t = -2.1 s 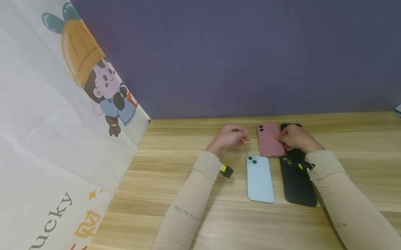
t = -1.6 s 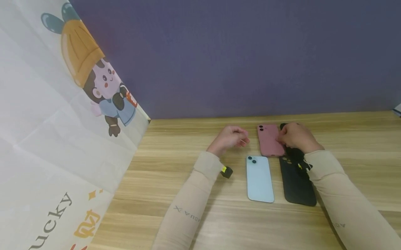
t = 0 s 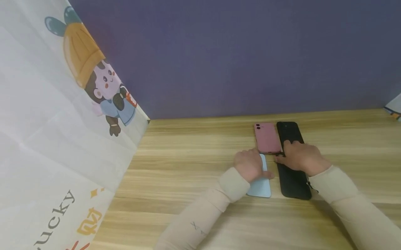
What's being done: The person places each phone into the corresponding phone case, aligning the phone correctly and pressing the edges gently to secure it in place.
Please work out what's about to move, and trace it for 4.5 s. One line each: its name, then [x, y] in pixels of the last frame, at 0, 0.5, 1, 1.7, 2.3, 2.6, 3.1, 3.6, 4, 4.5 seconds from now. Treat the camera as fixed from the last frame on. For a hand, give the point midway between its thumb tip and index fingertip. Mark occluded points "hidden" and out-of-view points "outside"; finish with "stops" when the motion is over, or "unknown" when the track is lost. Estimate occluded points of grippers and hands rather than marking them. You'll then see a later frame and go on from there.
light blue phone: [259, 179] [259, 179] [259, 179] [259, 180] [260, 180] [259, 180] [252, 168] [247, 166] stops
black phone case: [294, 179] [293, 180] [299, 179] [298, 179] [302, 178] [297, 169] [290, 158] [292, 155] [288, 153] [281, 152]
left hand: [266, 168] [266, 165] [264, 165] [273, 167] [274, 166] [268, 163] [259, 164] [255, 164] [251, 161] [248, 160]
right hand: [284, 156] [284, 155] [288, 155] [289, 154] [293, 153] [291, 143] [291, 135] [289, 129] [291, 128] [286, 139]

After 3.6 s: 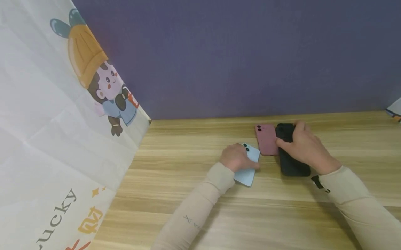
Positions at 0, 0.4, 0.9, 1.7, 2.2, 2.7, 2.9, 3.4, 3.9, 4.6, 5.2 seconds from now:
light blue phone: [247, 167] [246, 166] [245, 166] [244, 151] [248, 143] [246, 141] [245, 140] [244, 141] stops
black phone case: [292, 156] [288, 154] [281, 153] [279, 144] [277, 140] [269, 130] [266, 134] [263, 135] [261, 137] [260, 138] [259, 140]
left hand: [255, 164] [251, 161] [248, 161] [246, 144] [246, 138] stops
right hand: [289, 130] [291, 129] [286, 140] [290, 132] [286, 128] [279, 121] [275, 124] [273, 125] [271, 126] [271, 127] [268, 129]

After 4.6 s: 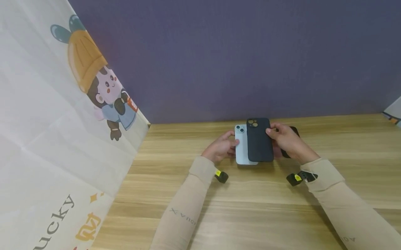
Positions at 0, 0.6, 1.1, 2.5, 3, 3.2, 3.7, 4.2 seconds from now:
black phone case: [259, 140] [259, 142] [257, 144] [255, 145] [254, 145] [254, 145] [253, 145] [251, 145]
right hand: [270, 129] [268, 131] [266, 132] [264, 135] [264, 133] [263, 133] [262, 133] [260, 136]

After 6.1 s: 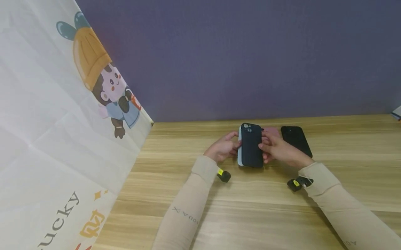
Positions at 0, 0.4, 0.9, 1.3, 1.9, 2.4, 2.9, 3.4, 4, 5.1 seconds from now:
left hand: [246, 142] [245, 142] [245, 142] [245, 141] [246, 142] [247, 140] [247, 137] [245, 133] [251, 135] [251, 137]

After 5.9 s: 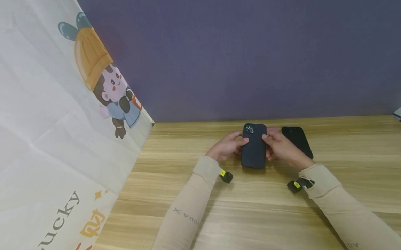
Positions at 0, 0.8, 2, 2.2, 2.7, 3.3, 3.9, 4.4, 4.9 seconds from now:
right hand: [266, 140] [270, 130] [271, 133] [271, 134] [269, 133] [259, 145] [255, 152] [256, 153] [257, 148]

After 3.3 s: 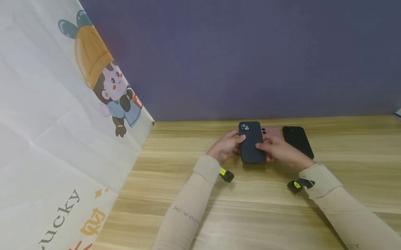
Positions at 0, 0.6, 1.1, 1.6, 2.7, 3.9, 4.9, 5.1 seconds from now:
black phone case: [252, 142] [251, 142] [251, 142] [252, 142] [258, 151] [259, 153] [257, 147] [257, 145]
left hand: [249, 136] [248, 137] [248, 138] [250, 137] [258, 143] [260, 143] [256, 140] [254, 140]
right hand: [259, 145] [256, 151] [256, 153] [257, 147] [268, 130] [267, 130] [263, 138] [261, 141]

